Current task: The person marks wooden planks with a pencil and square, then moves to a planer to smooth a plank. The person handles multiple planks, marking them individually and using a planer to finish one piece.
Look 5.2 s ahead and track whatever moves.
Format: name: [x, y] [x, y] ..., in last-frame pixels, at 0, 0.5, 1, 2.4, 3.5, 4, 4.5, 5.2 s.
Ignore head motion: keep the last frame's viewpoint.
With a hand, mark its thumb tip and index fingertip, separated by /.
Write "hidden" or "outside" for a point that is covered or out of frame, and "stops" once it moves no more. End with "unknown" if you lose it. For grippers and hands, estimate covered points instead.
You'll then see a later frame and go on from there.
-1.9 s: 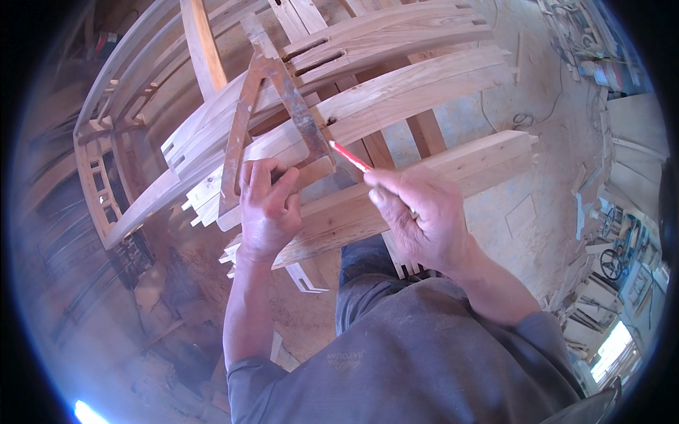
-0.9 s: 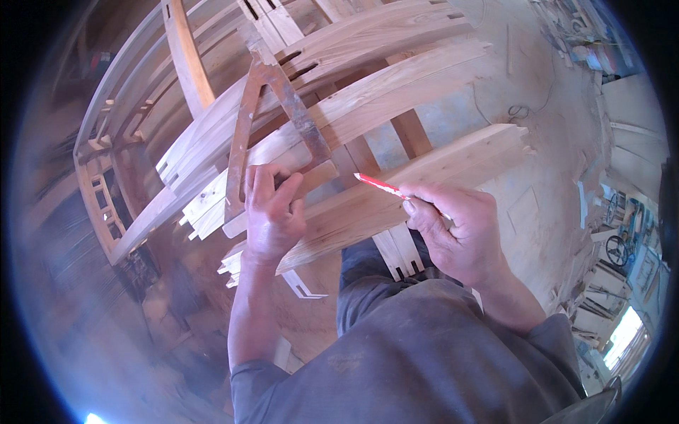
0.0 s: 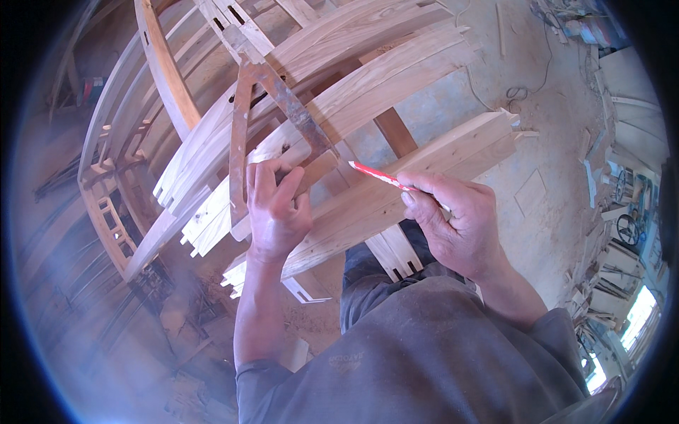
triangular carpenter's square: [274, 131] [271, 131] [273, 132] [272, 130] [288, 178] [341, 252] [276, 317] [228, 316]
red pencil: [395, 183] [383, 160] [376, 148] [373, 144] [429, 207] [534, 137] hidden hidden
curved tenoned plank with pencil lines: [339, 114] [339, 114] [339, 114] [339, 114] [339, 114] [339, 114] [305, 108] [314, 119]
left hand: [298, 190]/[300, 173] [295, 195]/[301, 175] [301, 190]/[303, 174] [298, 194]/[302, 176] [334, 257]/[332, 242] [379, 303]/[385, 295] [328, 315]/[312, 314] [250, 299]/[235, 295]
right hand: [410, 192]/[403, 176] [398, 174]/[392, 154] [388, 159]/[382, 142] [387, 161]/[381, 142] [423, 253]/[426, 241] [508, 173]/[517, 152] [459, 33]/[458, 16] [469, 32]/[467, 17]

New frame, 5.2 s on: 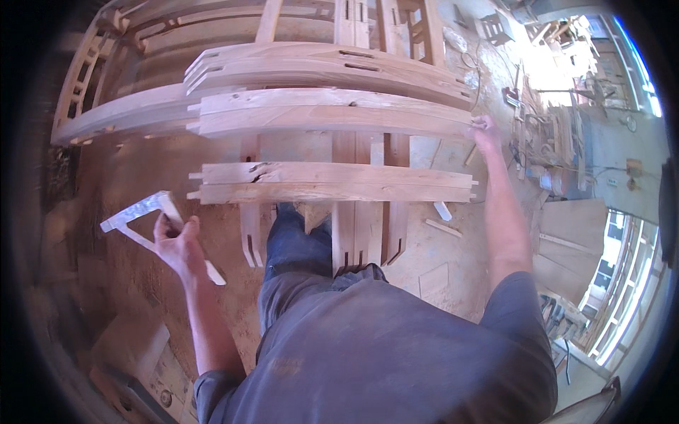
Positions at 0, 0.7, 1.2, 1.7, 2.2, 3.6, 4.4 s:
triangular carpenter's square: [154, 225] [144, 136] [274, 48] [292, 60] [283, 63] stops
curved tenoned plank with pencil lines: [334, 117] [337, 129] [348, 129] [348, 129] [333, 127] [338, 124] [338, 124]
curved plank with dark knot near its end: [337, 174] [337, 174] [337, 174] [337, 174] [337, 174] [344, 156] [348, 150]
left hand: [192, 218]/[176, 207] [155, 141]/[153, 134] [277, 83]/[294, 66] [244, 96]/[238, 67] [190, 125]/[186, 116] [188, 159]/[200, 155] [186, 166]/[190, 153]
right hand: [469, 129]/[473, 121] [476, 156]/[480, 150] [474, 170]/[477, 168] [472, 167]/[474, 164] [469, 159]/[470, 154] [483, 168]/[482, 162] [474, 156]/[480, 152]

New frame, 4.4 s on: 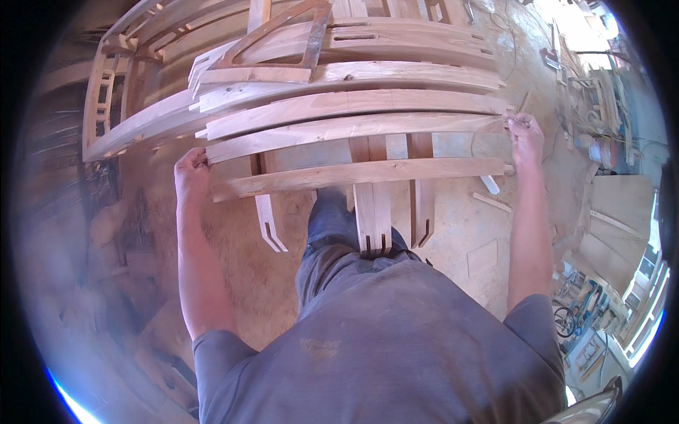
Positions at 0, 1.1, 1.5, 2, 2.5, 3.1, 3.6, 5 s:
curved plank with dark knot near its end: [359, 126] [367, 122] [358, 131] [358, 136] [356, 139] [359, 149] [357, 149] [360, 159]
left hand: [206, 163]/[208, 150] [211, 167]/[202, 136] [216, 168]/[197, 131] [216, 155]/[192, 131] [207, 160]/[193, 142] [206, 178]/[191, 163] [207, 176]/[199, 165] [351, 215]/[342, 217]
right hand: [510, 122]/[517, 118] [496, 131]/[504, 118] [504, 133]/[513, 118] [502, 130]/[507, 118] [504, 135]/[509, 123] [505, 151]/[514, 142] [504, 149]/[514, 142] [498, 117]/[497, 117]

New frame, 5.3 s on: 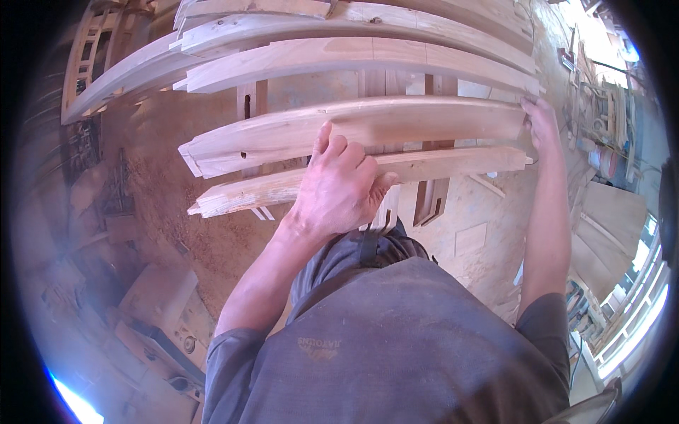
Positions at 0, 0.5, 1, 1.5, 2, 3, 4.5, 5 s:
red pencil: hidden hidden hidden hidden hidden hidden [551, 91] [541, 102]
curved plank with dark knot near its end: [363, 121] [363, 120] [363, 120] [369, 144] [369, 144] [391, 90] [377, 82] [383, 85]
curved tenoned plank with rough edge: [377, 170] [377, 170] [377, 170] [377, 170] [377, 170] [382, 110] [375, 122] [375, 122]
left hand: [387, 178]/[368, 176] [389, 175]/[361, 165] [383, 177]/[364, 157] [364, 188]/[380, 150] [327, 182]/[336, 138] [241, 131]/[212, 98] [200, 111]/[165, 94] [183, 126]/[184, 100]
right hand: [519, 98]/[518, 98] [519, 98]/[517, 97] [520, 100]/[518, 99] [530, 129]/[531, 124] [525, 136]/[525, 129] [523, 108]/[526, 107] [532, 107]/[536, 98] [529, 109]/[533, 100]

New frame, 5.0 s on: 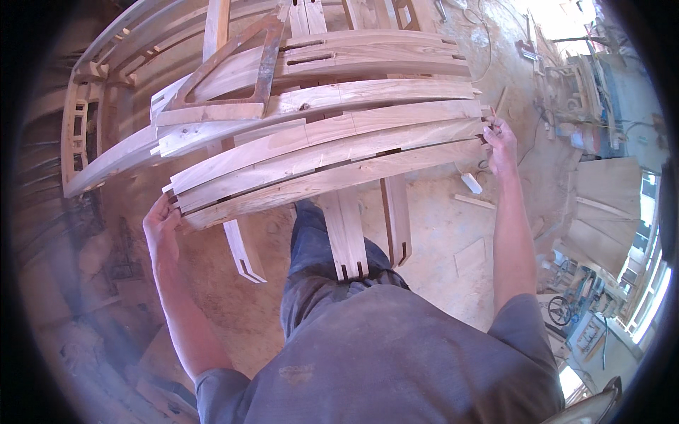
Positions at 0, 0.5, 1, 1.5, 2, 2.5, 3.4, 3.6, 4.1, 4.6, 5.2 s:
red pencil: [493, 117] [516, 108] hidden hidden hidden [502, 118] [506, 126] [507, 126] [504, 129] [508, 120] [507, 134]
curved plank with dark knot near its end: [331, 154] [337, 158] [342, 169] [355, 158] [357, 152] [361, 154] [356, 169] [355, 168] [352, 158] [355, 150] [358, 162]
left hand: [177, 213]/[173, 188] [146, 211]/[129, 188] [165, 210]/[154, 192] [165, 210]/[169, 196] [151, 208]/[163, 199] [175, 222]/[177, 198] [175, 207]/[182, 201] [177, 215]/[173, 193] [193, 214]/[155, 186] [184, 212]/[163, 181] [269, 186]/[280, 156]
right hand: [483, 127]/[485, 117] [509, 118]/[510, 110] [491, 133]/[492, 125] [490, 137]/[491, 123] [488, 130]/[490, 120] [484, 130]/[487, 121] [488, 147]/[491, 135] [486, 150]/[491, 136] [476, 140]/[489, 134] [484, 131]/[494, 128] [481, 143]/[491, 140]

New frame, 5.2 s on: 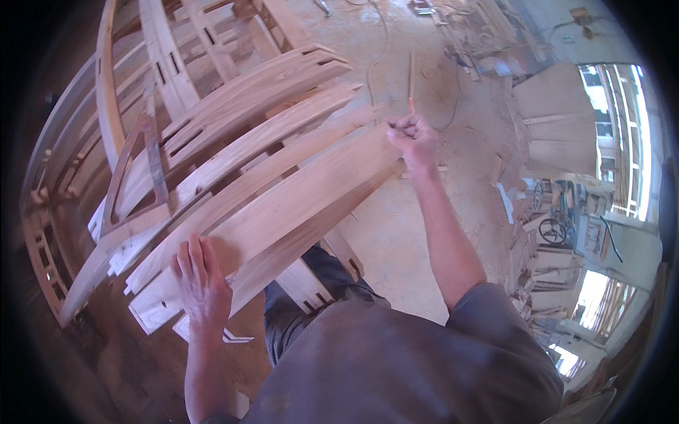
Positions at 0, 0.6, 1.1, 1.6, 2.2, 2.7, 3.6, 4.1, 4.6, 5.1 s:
red pencil: [412, 110] [406, 111] [402, 112] [401, 114] [399, 110] [383, 139] [338, 223] [296, 171] stops
curved plank with dark knot near its end: [271, 212] [282, 197] [284, 197] [286, 198] [260, 214] [260, 211] [254, 215] stops
left hand: [208, 265]/[204, 237] [208, 255]/[211, 237] [208, 255]/[209, 239] [208, 254]/[210, 237] [219, 249]/[216, 234] [220, 246]/[217, 231] stops
right hand: [389, 132]/[398, 124] [380, 132]/[389, 122] [379, 132]/[388, 122] [380, 133]/[390, 123] [389, 127]/[397, 116] [404, 121]/[405, 108] [317, 231]/[314, 224] [273, 181]/[276, 180] stops

